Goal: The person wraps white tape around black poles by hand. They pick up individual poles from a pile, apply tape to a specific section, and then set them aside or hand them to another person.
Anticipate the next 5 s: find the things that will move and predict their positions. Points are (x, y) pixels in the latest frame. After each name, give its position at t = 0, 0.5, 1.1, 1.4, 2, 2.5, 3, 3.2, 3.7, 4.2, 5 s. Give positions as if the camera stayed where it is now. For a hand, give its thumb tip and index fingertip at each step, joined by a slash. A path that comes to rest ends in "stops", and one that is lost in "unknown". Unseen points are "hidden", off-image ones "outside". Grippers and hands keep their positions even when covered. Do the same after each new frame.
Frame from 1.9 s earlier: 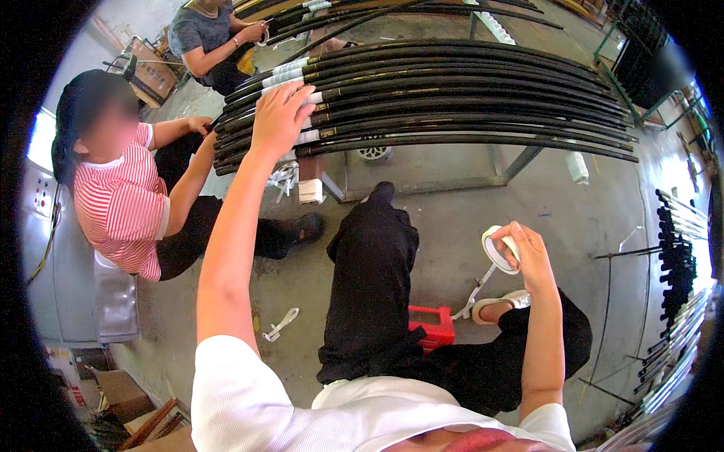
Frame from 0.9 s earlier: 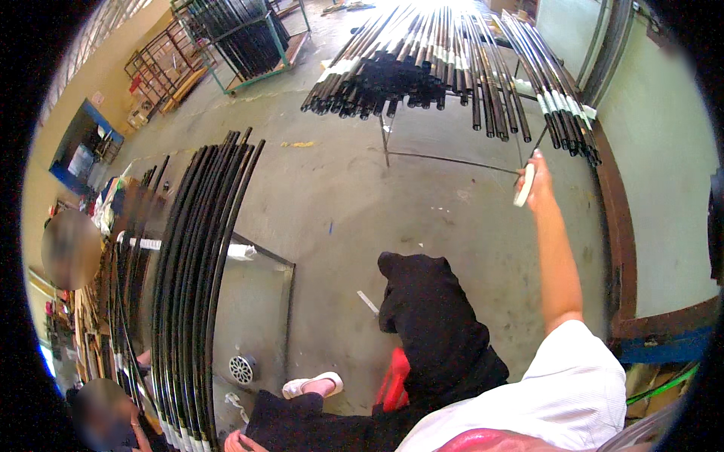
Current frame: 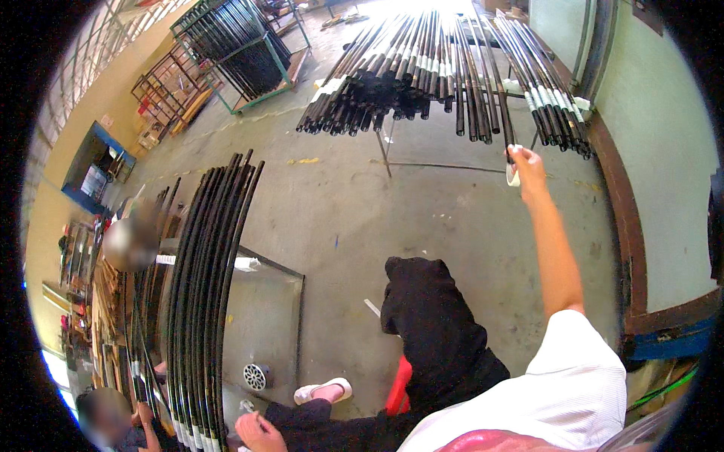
roll of white tape: (512, 173) (317, 270) (266, 311) (243, 329) (242, 347) (247, 341) (260, 342) (264, 341) (267, 345) stops
black pole with gold bands: (498, 86) (306, 234) (201, 286) (182, 335) (179, 348) (189, 344) (209, 343) (212, 347) (212, 353) stops
left hand: (259, 415)/(256, 413) (339, 328)/(292, 285) (256, 335)/(233, 321) (231, 363)/(215, 348) (251, 360)/(237, 364) (256, 374)/(227, 361) (284, 376)/(240, 364) (287, 373)/(259, 355) (280, 375)/(243, 363) (282, 380)/(244, 364) (288, 381)/(248, 366)
right hand: (509, 147)/(507, 153) (336, 308)/(331, 293) (287, 365)/(258, 348) (242, 322)/(224, 291) (254, 363)/(223, 325) (248, 345)/(260, 339) (247, 354)/(263, 349) (248, 353)/(266, 349) (252, 355)/(271, 355) (255, 358)/(276, 355) (256, 360)/(280, 355)

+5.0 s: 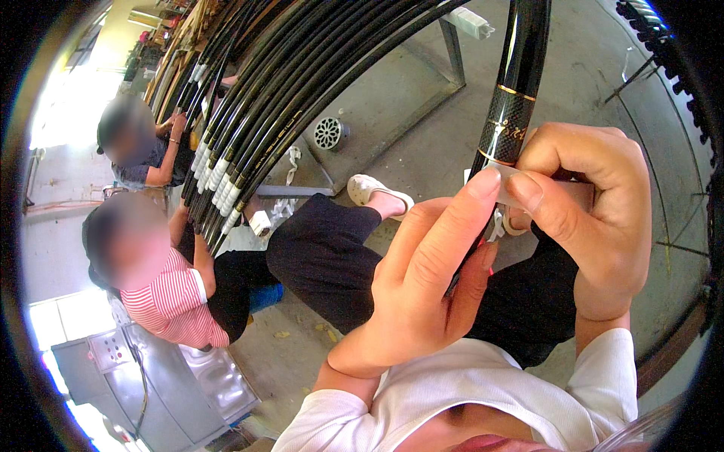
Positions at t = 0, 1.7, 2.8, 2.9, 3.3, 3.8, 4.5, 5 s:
roll of white tape: (566, 192) (564, 203) (576, 175) (577, 175) (559, 177) (563, 193) (552, 194) (537, 191)
black pole with gold bands: (510, 115) (511, 131) (407, 152) (407, 154) (406, 161) (423, 165) (434, 173) (442, 165)
left hand: (487, 236)/(480, 172) (486, 236)/(482, 172) (458, 240)/(399, 204) (453, 238)/(394, 203) (427, 255)/(414, 213) (440, 253)/(413, 215) (407, 253)/(440, 206) (426, 247)/(435, 193)
right hand: (520, 182)/(543, 204) (521, 186)/(543, 208) (572, 170)/(563, 158) (574, 173)/(576, 164) (549, 165)/(574, 176) (550, 193)/(584, 194) (537, 193)/(573, 197) (513, 187)/(551, 192)

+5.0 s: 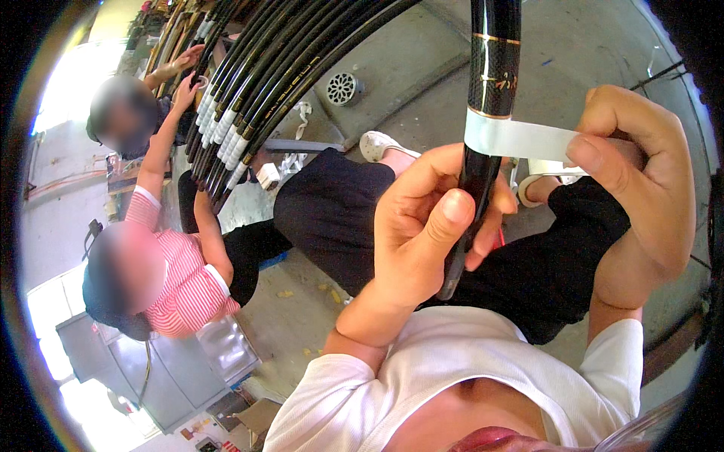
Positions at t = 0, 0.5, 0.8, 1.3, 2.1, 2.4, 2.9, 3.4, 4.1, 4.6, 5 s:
roll of white tape: (588, 158) (543, 150) (509, 122) (495, 111) (500, 111) (502, 107) (503, 95) (509, 100) (512, 101) (519, 107) (521, 106)
black pole with gold bands: (490, 115) (474, 110) (503, 98) (491, 91) (513, 90) (515, 86) (501, 74) (513, 74) (515, 74) (498, 75) (494, 79)
left hand: (471, 204)/(476, 146) (498, 200)/(456, 136) (509, 202)/(472, 136) (487, 182)/(466, 140) (472, 177)/(478, 141) (477, 171)/(484, 155) (484, 180)/(467, 138) (478, 182)/(486, 148) (480, 194)/(481, 146) (498, 184)/(462, 133) (499, 174)/(447, 137)
right hand: (568, 149)/(598, 162) (522, 123)/(544, 138) (505, 120)/(472, 92) (506, 100)/(473, 86) (522, 101)/(481, 75) (522, 100)/(482, 74) (521, 98)/(479, 69) (524, 101)/(482, 75) (521, 104)/(483, 73) (512, 101)/(486, 75) (507, 114)/(484, 80)

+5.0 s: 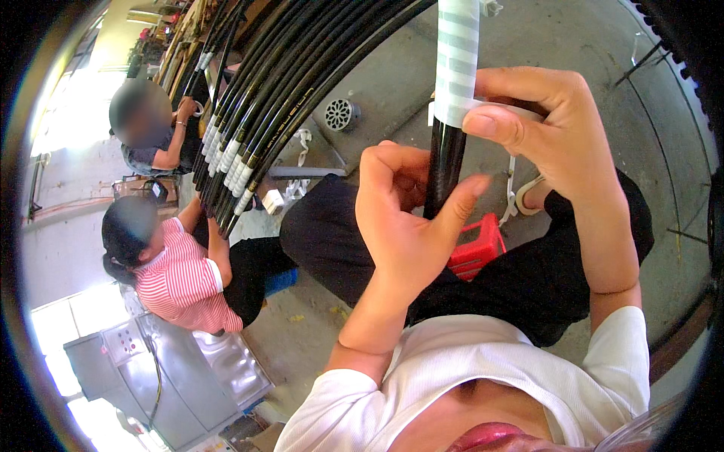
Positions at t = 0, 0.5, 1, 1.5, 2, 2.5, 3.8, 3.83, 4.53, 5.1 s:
roll of white tape: (486, 115) (509, 123) (491, 97) (471, 103) (410, 149) (430, 131) (441, 134) (442, 134) hidden hidden
black pole with gold bands: (454, 96) (444, 105) (416, 99) (453, 102) (425, 10) (327, 16) (326, 44) stops
left hand: (476, 180)/(428, 152) (432, 198)/(449, 158) (451, 197)/(427, 153) (393, 175)/(495, 200) (368, 153)/(371, 143) (245, 153)/(233, 144) (234, 182)/(217, 123) (229, 220)/(227, 108) (438, 112)/(421, 28) (518, 98)/(507, 88)
right hand: (468, 125)/(455, 97) (489, 141)/(480, 123) (488, 62)/(472, 79) (495, 55)/(453, 66) (389, 107)/(385, 123) (419, 108)/(414, 116) (431, 114)/(425, 122) (434, 113)/(428, 121) (471, 106)/(465, 106) (490, 81)/(483, 80)

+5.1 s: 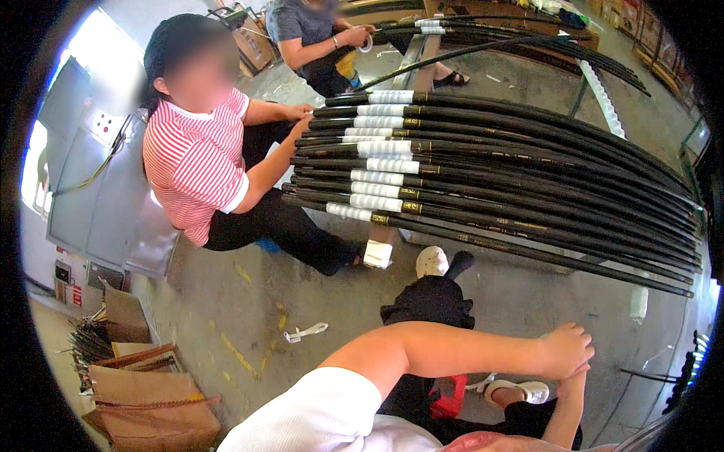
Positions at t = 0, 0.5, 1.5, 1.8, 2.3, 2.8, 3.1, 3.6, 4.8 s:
roll of white tape: hidden (566, 329) (608, 326) (602, 327) (584, 332) (575, 336) (577, 340) (571, 350) (561, 352)
left hand: (581, 369)/(582, 354) (602, 363)/(601, 347) (600, 327)/(612, 309) (596, 322)/(602, 310) (588, 326)/(592, 318) (584, 270)/(580, 267) (585, 322)/(586, 302) (590, 328)/(576, 319) outside
right hand: (582, 342)/(578, 332) (602, 340)/(599, 324) (598, 345)/(633, 310) (590, 347)/(625, 310) (587, 330)/(586, 324) (587, 322)/(580, 326) (589, 328)/(580, 333) (586, 335)/(579, 343) (571, 339)/(567, 348)

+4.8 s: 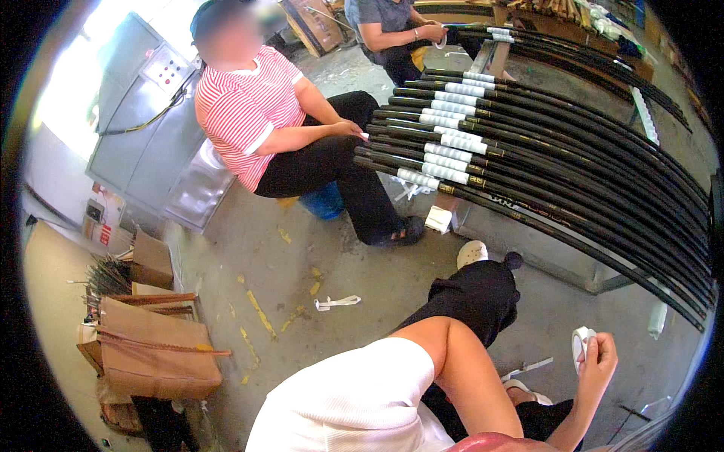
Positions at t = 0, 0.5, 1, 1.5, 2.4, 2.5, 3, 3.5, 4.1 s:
roll of white tape: (583, 349) (581, 348) (578, 344) (578, 343) (575, 339) (573, 334) (585, 311) (570, 348) outside
left hand: outside outside outside outside outside outside (528, 425)/(556, 417) (430, 263)/(430, 260) (422, 301)/(415, 298)
right hand: (593, 337)/(589, 346) (592, 340)/(586, 348) (587, 338)/(581, 346) (585, 338)/(580, 345) (579, 338)/(578, 340) (577, 336)/(576, 337) (592, 309)/(590, 312) (573, 345)/(573, 346) outside

